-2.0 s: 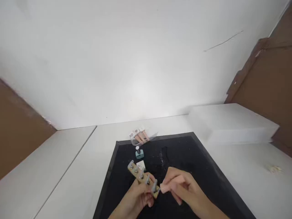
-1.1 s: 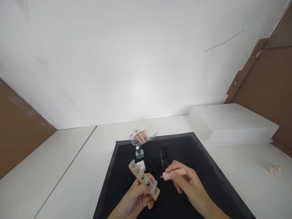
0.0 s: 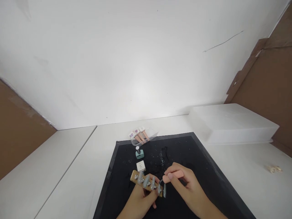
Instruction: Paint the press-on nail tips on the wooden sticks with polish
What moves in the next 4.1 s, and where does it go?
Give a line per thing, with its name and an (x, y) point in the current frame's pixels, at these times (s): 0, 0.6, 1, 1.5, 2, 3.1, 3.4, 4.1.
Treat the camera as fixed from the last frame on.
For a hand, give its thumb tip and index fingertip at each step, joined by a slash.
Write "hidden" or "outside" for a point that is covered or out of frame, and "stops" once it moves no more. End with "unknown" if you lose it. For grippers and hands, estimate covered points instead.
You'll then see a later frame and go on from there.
wooden stand with press-on nail tips: (147, 184) (147, 185) (148, 187) (150, 191) (150, 190) (148, 188) (147, 184) (146, 186)
pink-handled nail polish brush: (172, 176) (172, 176) (172, 179) (171, 184) (172, 182) (172, 178) (171, 183) (175, 176)
left hand: (163, 187)/(160, 185) (160, 188)/(159, 183) (157, 191)/(160, 183) (159, 191)/(162, 191) (159, 190)/(162, 189) (159, 191)/(160, 186) (160, 187)/(159, 184) (158, 196)/(161, 190)
right hand: (168, 172)/(165, 184) (169, 174)/(166, 183) (166, 174)/(166, 189) (165, 181)/(166, 195) (166, 180)/(165, 190) (168, 176)/(163, 181) (166, 180)/(164, 188) (171, 173)/(169, 185)

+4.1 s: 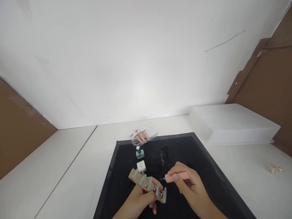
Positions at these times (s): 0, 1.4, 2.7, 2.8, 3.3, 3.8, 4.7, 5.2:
pink-handled nail polish brush: (176, 176) (176, 178) (175, 176) (174, 181) (175, 180) (175, 181) (174, 181) (173, 188)
left hand: (159, 197)/(162, 190) (162, 200)/(163, 195) (160, 199)/(163, 192) (162, 198)/(164, 192) (163, 195)/(161, 190) (166, 196)/(162, 193) stops
right hand: (172, 173)/(170, 185) (175, 174)/(170, 185) (171, 170)/(171, 186) (170, 174)/(169, 191) (172, 175)/(167, 185) (170, 179)/(166, 185) (170, 177)/(166, 186) (167, 183)/(164, 192)

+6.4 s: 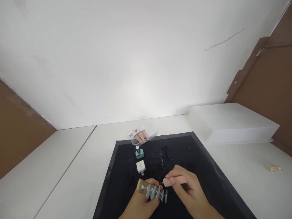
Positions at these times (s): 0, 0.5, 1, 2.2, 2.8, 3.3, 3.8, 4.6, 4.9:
wooden stand with press-on nail tips: (151, 192) (152, 192) (152, 188) (153, 196) stops
pink-handled nail polish brush: (174, 181) (173, 182) (172, 190) (175, 183) (174, 182) (175, 182) (173, 184) (175, 186) (174, 179)
left hand: (159, 195)/(160, 190) (159, 197)/(161, 191) (168, 200)/(163, 195) outside/(167, 212) outside/(167, 211) outside/(167, 211) (161, 218)/(168, 210) (167, 210)/(166, 203) (165, 211)/(166, 205)
right hand: (170, 178)/(166, 184) (169, 179)/(166, 188) (167, 190)/(162, 196) (174, 180)/(167, 184) (172, 179)/(166, 183) (173, 178)/(166, 183) (168, 178)/(166, 188) (169, 179)/(167, 191) (169, 172)/(170, 189)

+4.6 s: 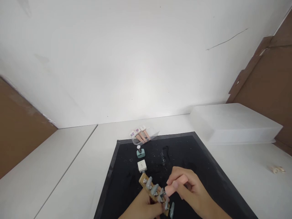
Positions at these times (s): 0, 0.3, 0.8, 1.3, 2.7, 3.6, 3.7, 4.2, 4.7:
wooden stand with press-on nail tips: (156, 194) (156, 195) (155, 194) (155, 193) (155, 191) (158, 198) (159, 198) (160, 201) (160, 202)
pink-handled nail polish brush: (176, 185) (175, 179) (176, 178) (175, 179) (173, 187) (173, 188) (173, 188) (175, 186) (175, 183)
left hand: (167, 208)/(167, 202) (166, 210)/(167, 203) (166, 209)/(166, 200) (166, 208)/(166, 201) (166, 203)/(163, 199) (177, 214)/(180, 205) (177, 214)/(179, 205) (174, 215)/(172, 212) (174, 216)/(172, 212)
right hand: (170, 178)/(168, 190) (170, 171)/(170, 188) (170, 172)/(170, 189) (170, 172)/(170, 190) (170, 182)/(164, 186) (174, 190)/(165, 186) (172, 190)/(165, 188) (173, 181)/(167, 185) (173, 177)/(168, 183)

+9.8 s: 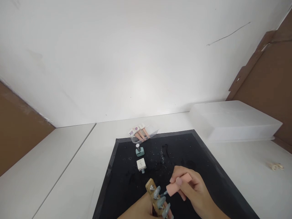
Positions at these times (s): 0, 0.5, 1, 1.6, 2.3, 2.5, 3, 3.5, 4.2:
pink-handled nail polish brush: (178, 184) (176, 185) (178, 181) (177, 183) (174, 184) (176, 176) (176, 177) (176, 177) (173, 183)
left hand: outside/(174, 216) outside outside (168, 213)/(171, 208) outside/(170, 218) outside stops
right hand: (175, 176)/(171, 186) (175, 180)/(168, 186) (176, 173)/(171, 182) (175, 177)/(171, 186) (172, 177)/(167, 185) (174, 168)/(170, 177) (174, 170)/(170, 178) (175, 169)/(169, 177) (172, 181)/(164, 182)

